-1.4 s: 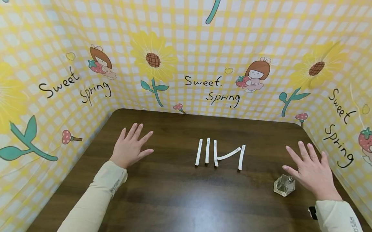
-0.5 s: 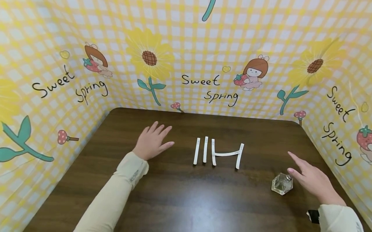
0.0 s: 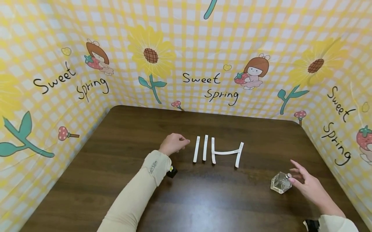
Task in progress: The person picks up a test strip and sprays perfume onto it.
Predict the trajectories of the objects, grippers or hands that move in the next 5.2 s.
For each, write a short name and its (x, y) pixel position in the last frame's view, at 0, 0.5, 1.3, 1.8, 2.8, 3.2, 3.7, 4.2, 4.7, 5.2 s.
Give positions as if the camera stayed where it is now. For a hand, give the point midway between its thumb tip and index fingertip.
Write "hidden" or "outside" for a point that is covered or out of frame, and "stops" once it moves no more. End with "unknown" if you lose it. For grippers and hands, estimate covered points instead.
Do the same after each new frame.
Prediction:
clear glass perfume bottle: (281, 183) (281, 183) (282, 182) (282, 183) (283, 161) (272, 153) (251, 146) (235, 145) (234, 141) (235, 144)
white paper test strip: (196, 150) (196, 150) (198, 148) (198, 147) (197, 138) (198, 134) (199, 136) (197, 135) stops
left hand: (182, 141) (185, 157) (188, 161) (185, 161) (186, 153) (187, 151) (187, 152) (185, 152) stops
right hand: (281, 167) (278, 174) (272, 179) (272, 180) (274, 154) (264, 143) (244, 137) (226, 140) (232, 129) (227, 135)

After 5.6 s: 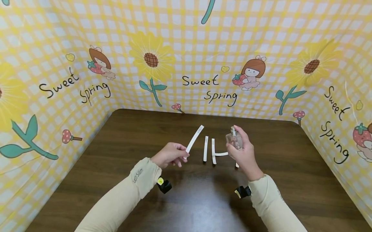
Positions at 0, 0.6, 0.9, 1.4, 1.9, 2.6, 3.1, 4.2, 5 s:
clear glass perfume bottle: (234, 140) (223, 143) (223, 143) (229, 139) (231, 140) (246, 139) (259, 142) (268, 149) (267, 149)
white paper test strip: (195, 138) (197, 139) (197, 139) (196, 142) (194, 142) (164, 138) (146, 140) (142, 146) (141, 150)
left hand: (183, 154) (185, 156) (185, 156) (183, 159) (181, 158) (154, 154) (142, 155) (137, 157) (135, 162)
right hand: (224, 134) (213, 140) (213, 140) (220, 136) (221, 135) (236, 134) (249, 137) (258, 144) (256, 145)

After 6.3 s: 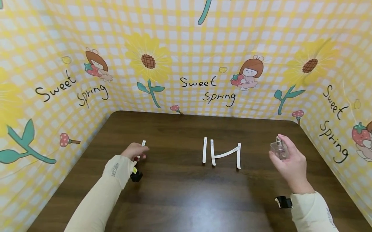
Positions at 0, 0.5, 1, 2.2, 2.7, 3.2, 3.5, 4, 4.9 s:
clear glass perfume bottle: (279, 149) (285, 149) (294, 151) (306, 164) (306, 166) (304, 166) (300, 164) (281, 160) (234, 154)
white paper test strip: (205, 150) (205, 150) (205, 150) (204, 150) (208, 150) (201, 144) (198, 145) (195, 143) (189, 150)
left hand: (142, 151) (160, 150) (181, 150) (196, 158) (197, 161) (188, 157) (186, 156) (182, 156) (175, 158)
right hand: (267, 143) (274, 144) (282, 145) (294, 157) (294, 158) (293, 158) (288, 156) (269, 155) (225, 150)

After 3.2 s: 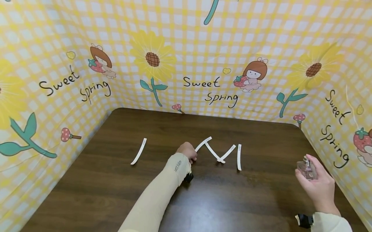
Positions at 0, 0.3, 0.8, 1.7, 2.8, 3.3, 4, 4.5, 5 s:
clear glass perfume bottle: (306, 169) (301, 167) (283, 163) (236, 155) (230, 157) (234, 155) (241, 154) (248, 158) (257, 158)
white paper test strip: (202, 144) (200, 145) (197, 143) (191, 149) (194, 148) (193, 147) (190, 144) (179, 142) (162, 141)
left hand: (189, 156) (187, 156) (183, 155) (176, 157) (178, 155) (177, 154) (174, 153) (165, 151) (152, 151)
right hand: (295, 160) (289, 159) (270, 157) (226, 151) (221, 153) (224, 151) (232, 150) (237, 153) (247, 154)

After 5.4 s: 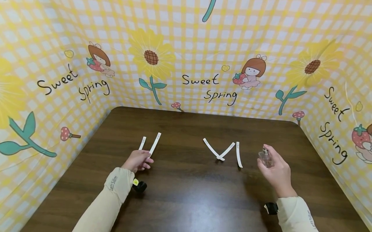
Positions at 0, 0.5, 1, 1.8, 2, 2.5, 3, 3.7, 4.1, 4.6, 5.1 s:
clear glass perfume bottle: (266, 158) (266, 159) (266, 160) (266, 160) (267, 159) (268, 160) (272, 162) (280, 162) (285, 162) (290, 163) (293, 165)
white paper test strip: (155, 144) (153, 146) (152, 147) (152, 149) stops
left hand: (145, 153) (145, 154) (144, 154) (144, 156) (144, 158) (141, 159) (149, 148) (165, 143) (185, 146) (203, 151) (209, 156)
right hand: (255, 153) (256, 154) (256, 154) (256, 154) (256, 154) (257, 154) (261, 156) (270, 155) (274, 156) (280, 157) (283, 158)

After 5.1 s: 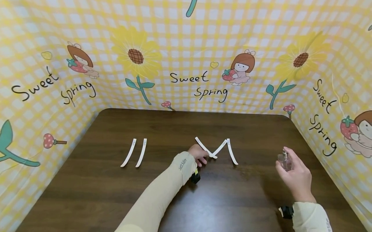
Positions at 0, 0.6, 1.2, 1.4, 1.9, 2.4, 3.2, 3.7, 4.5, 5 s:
clear glass perfume bottle: (284, 160) (285, 162) (287, 162) (286, 162) (284, 160) (272, 157) (242, 150) (228, 148) (221, 148) (223, 149)
white paper test strip: (220, 149) (220, 149) (219, 149) (219, 150) (217, 150) (217, 147) (201, 148) (181, 148) stops
left hand: (202, 155) (203, 157) (202, 157) (202, 159) (201, 157) (200, 155) (182, 157) (164, 156) stops
right hand: (274, 154) (276, 156) (276, 156) (275, 156) (273, 155) (260, 152) (232, 147) (217, 145) (210, 145) (213, 145)

